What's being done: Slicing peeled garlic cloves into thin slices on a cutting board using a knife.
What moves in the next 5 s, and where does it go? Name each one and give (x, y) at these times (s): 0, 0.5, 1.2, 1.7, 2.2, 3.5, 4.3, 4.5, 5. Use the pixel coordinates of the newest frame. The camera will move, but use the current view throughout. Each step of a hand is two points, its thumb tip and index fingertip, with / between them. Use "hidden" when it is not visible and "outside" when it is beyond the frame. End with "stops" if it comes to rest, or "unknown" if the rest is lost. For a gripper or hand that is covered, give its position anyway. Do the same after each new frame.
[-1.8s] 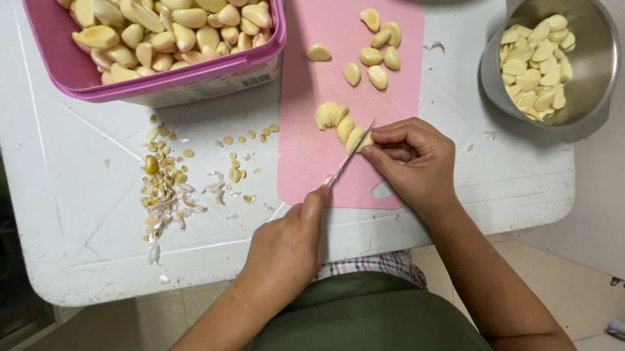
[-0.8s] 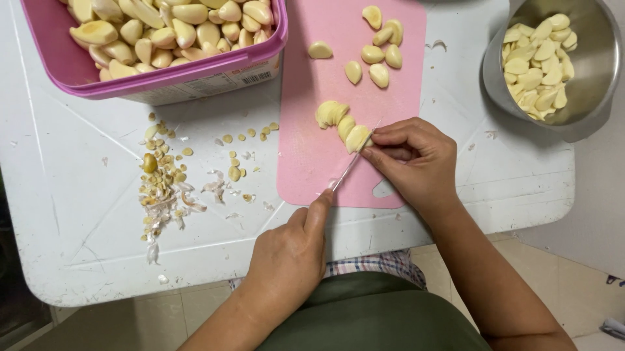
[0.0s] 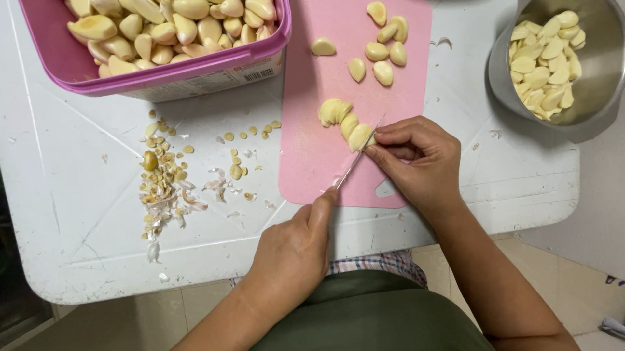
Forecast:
left hand: (315, 235)/(332, 192) (309, 246)/(326, 195) (306, 250)/(324, 197) (308, 239)/(328, 192) (310, 248)/(328, 193) (307, 241)/(327, 193) (306, 243)/(328, 192) (308, 236)/(329, 188) (303, 245)/(325, 192)

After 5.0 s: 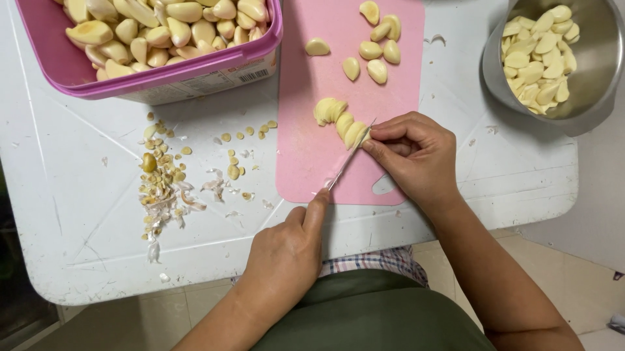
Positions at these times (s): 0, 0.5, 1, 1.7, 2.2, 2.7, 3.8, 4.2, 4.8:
left hand: (302, 243)/(322, 191) (310, 224)/(321, 191) (304, 245)/(320, 196) (309, 242)/(323, 195) (308, 239)/(325, 191) (306, 246)/(322, 195) (304, 247)/(321, 198) (305, 238)/(325, 192) (305, 244)/(324, 191)

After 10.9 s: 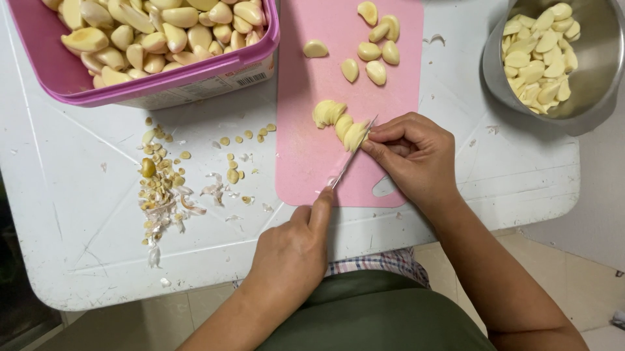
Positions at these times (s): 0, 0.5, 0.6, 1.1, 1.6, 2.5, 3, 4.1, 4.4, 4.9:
left hand: (307, 238)/(326, 190) (306, 239)/(324, 192) (309, 239)/(325, 194) (306, 244)/(322, 198) (310, 241)/(323, 199) (307, 242)/(325, 192) (311, 226)/(329, 179) (308, 239)/(324, 195) (307, 240)/(323, 197) (302, 239)/(324, 193)

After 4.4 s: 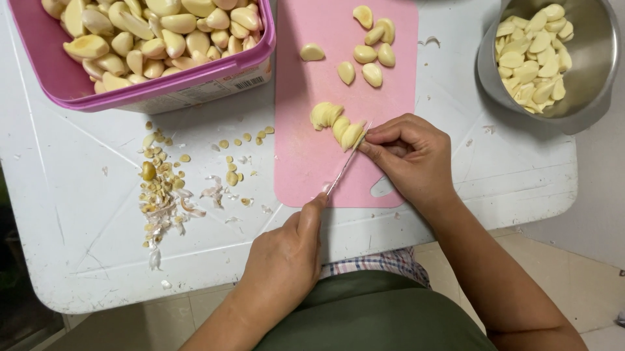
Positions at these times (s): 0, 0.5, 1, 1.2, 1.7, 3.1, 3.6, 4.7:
small knife with green handle: (334, 182) (337, 178) (340, 169) (342, 166) (328, 179) (320, 163) (321, 168) (335, 189)
peeled garlic clove: (387, 29) (387, 29) (387, 29) (387, 29) (387, 29) (413, 71) (403, 137) (365, 152)
left hand: (306, 241)/(322, 198) (302, 240)/(323, 194) (311, 230)/(327, 184) (310, 224)/(327, 181) (312, 213)/(314, 189) (308, 210)/(297, 171) (311, 210)/(300, 171) (311, 233)/(321, 201)
right hand: (360, 144)/(369, 140) (359, 144)/(368, 140) (359, 144)/(368, 141) (359, 145)/(368, 137) (370, 144)/(381, 126) (418, 83)/(410, 53) (422, 140)/(413, 125) (363, 164)/(372, 153)

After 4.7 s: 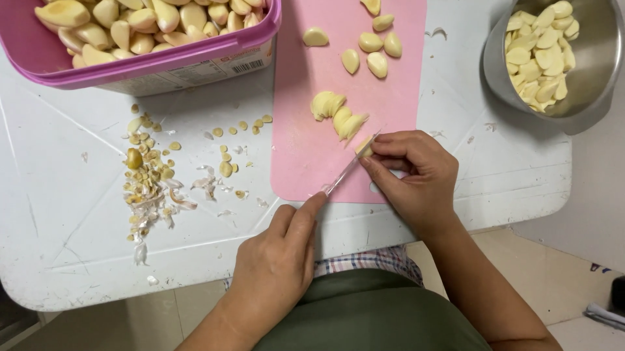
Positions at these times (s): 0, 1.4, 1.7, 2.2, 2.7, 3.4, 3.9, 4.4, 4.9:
small knife with green handle: (334, 184) (328, 190) (328, 189) (325, 186) (321, 186) (319, 183) (319, 175) (329, 186) (328, 188)
left hand: (308, 230)/(319, 197) (281, 246)/(313, 202) (284, 241)/(316, 200) (281, 236)/(312, 197) (276, 236)/(307, 194) (274, 241)/(307, 193) (291, 218)/(307, 181) (282, 238)/(314, 198) (279, 245)/(315, 199)

